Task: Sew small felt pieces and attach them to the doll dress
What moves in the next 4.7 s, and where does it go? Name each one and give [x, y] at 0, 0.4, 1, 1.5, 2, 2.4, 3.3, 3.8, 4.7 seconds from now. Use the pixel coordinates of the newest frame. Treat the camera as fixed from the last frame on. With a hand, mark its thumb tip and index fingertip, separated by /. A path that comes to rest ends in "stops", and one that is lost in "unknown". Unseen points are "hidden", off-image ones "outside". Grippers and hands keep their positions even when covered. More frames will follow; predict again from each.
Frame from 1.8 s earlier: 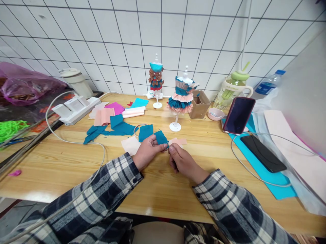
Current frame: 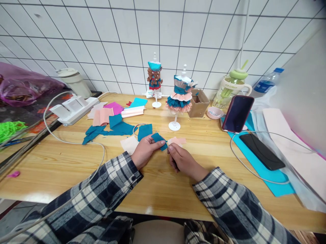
small teal fabric piece: [159, 140] [160, 141] [160, 141] [161, 142] [161, 142] [161, 142] [161, 141] [161, 142] [162, 148]
black thread snips: [172, 157] [172, 158] [173, 156] [173, 156] [171, 151] [171, 147] [171, 147] [176, 146] [190, 138]
left hand: [166, 142]/[165, 142] [166, 143]/[164, 138] [167, 143]/[163, 137] [168, 144]/[164, 138] [168, 143]/[165, 138] [166, 141]/[164, 141] [166, 140]/[164, 140] [165, 142]/[164, 142] [169, 148]/[168, 147]
right hand: [169, 147]/[169, 155] [169, 147]/[170, 155] [170, 147]/[170, 155] [169, 147]/[171, 154] [170, 147]/[171, 154] [170, 147]/[171, 154] [170, 147]/[172, 154] [169, 150]/[168, 145] [183, 140]/[182, 134]

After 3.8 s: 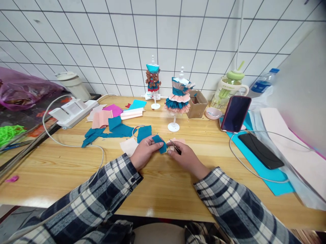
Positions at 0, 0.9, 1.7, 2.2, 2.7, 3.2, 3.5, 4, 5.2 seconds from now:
small teal fabric piece: [160, 143] [161, 149] [164, 157] [155, 138] [178, 150] [174, 152] [175, 152] [175, 152] [180, 145]
black thread snips: [175, 147] [189, 139] [196, 136] [202, 134] stops
thin tape roll ring: [139, 134] [139, 134] [139, 134] [139, 134] [139, 134] [139, 134] [137, 134] [135, 132] [171, 141]
teal fabric rectangle: [144, 133] [144, 133] [144, 133] [144, 133] [144, 133] [144, 133] [144, 133] [144, 126] [137, 112]
small pale pink fabric piece: hidden [174, 146] [174, 146] [170, 143] [173, 140] [175, 136] stops
left hand: [165, 143]/[163, 143] [168, 149]/[167, 148] [167, 159]/[171, 158] [152, 140]/[157, 138] [175, 150]/[181, 142] [133, 147]/[132, 142] [131, 136]/[132, 133] [136, 130]/[135, 131] [172, 150]/[174, 147]
right hand: [168, 151]/[167, 146] [182, 140]/[181, 135] [197, 138]/[196, 133] [177, 148]/[172, 142] [190, 139]/[183, 136] [177, 149]/[176, 146] [182, 143]/[178, 143] [184, 140]/[179, 140] [174, 149]/[173, 137]

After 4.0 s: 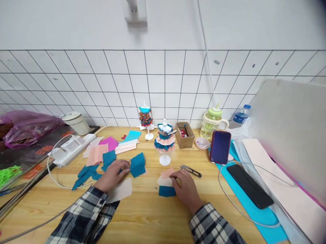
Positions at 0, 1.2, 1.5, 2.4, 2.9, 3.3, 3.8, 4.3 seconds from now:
thin tape roll ring: [129, 167] [163, 179] [161, 178] [156, 179] [151, 176] [136, 167] stops
teal fabric rectangle: [138, 165] [131, 153] stops
short white tape strip: hidden hidden hidden hidden [166, 192] [172, 182] [162, 191] [159, 179]
left hand: [129, 169]/[129, 170] [162, 193]/[165, 189] [161, 192]/[166, 188] [160, 188]/[163, 190] [148, 177]/[150, 182] [136, 175]/[142, 167] [162, 193]/[162, 193] [158, 186]/[163, 184]
right hand: [174, 179]/[170, 178] [164, 192]/[162, 179] [164, 189]/[165, 178] [168, 185]/[165, 184] [172, 193]/[168, 194] [171, 182]/[172, 183] [164, 190]/[165, 191] [171, 183]/[169, 177]

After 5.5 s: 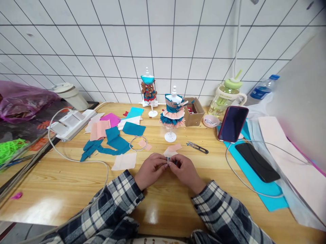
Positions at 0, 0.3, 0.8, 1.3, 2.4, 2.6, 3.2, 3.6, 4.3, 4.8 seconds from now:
black thread snips: [198, 147] [198, 147] [198, 147] [198, 147] [198, 147] [198, 147] [198, 147] [190, 143] [195, 141] [200, 139]
left hand: [168, 165]/[171, 165] [165, 163]/[169, 164] [166, 163]/[172, 164] [165, 165]/[171, 166] [164, 171]/[169, 174] [162, 167]/[168, 170] [162, 165]/[167, 168] stops
right hand: [170, 163]/[169, 164] [169, 165]/[164, 163] [170, 163]/[166, 158] [169, 165]/[167, 164] [200, 108]/[199, 108] [200, 109]/[198, 108] [201, 112]/[195, 106] [194, 145]/[191, 142] [191, 138]/[190, 139] [199, 112]/[194, 100]

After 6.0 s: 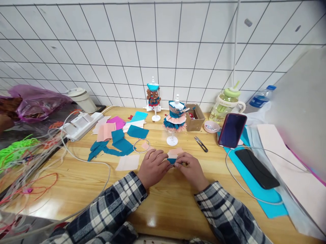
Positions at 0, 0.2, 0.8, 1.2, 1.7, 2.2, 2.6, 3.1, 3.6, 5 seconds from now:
small teal fabric piece: [172, 161] [174, 162] hidden hidden hidden [176, 162] [172, 168] stops
left hand: [169, 165]/[171, 162] [168, 160]/[170, 147] [190, 165]/[190, 158] [189, 165]/[189, 158] [189, 163]/[188, 159] [171, 168]/[172, 166] [170, 173]/[170, 171] [170, 172]/[170, 170] [169, 170]/[170, 170] [169, 169]/[170, 169]
right hand: [176, 163]/[175, 166] [187, 155]/[186, 157] [194, 153]/[194, 155] [201, 152]/[197, 149] [194, 155]/[192, 153] [189, 156]/[188, 154] [175, 168]/[175, 168] [177, 164]/[175, 161] [176, 170]/[175, 170] [175, 169]/[176, 170]

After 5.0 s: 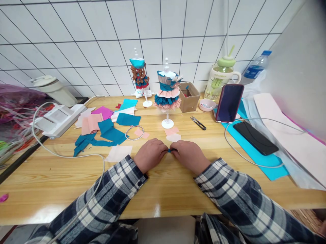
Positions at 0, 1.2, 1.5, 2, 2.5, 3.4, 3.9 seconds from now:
small pale pink fabric piece: [174, 138] [169, 143] [170, 144] [169, 145] [171, 148] stops

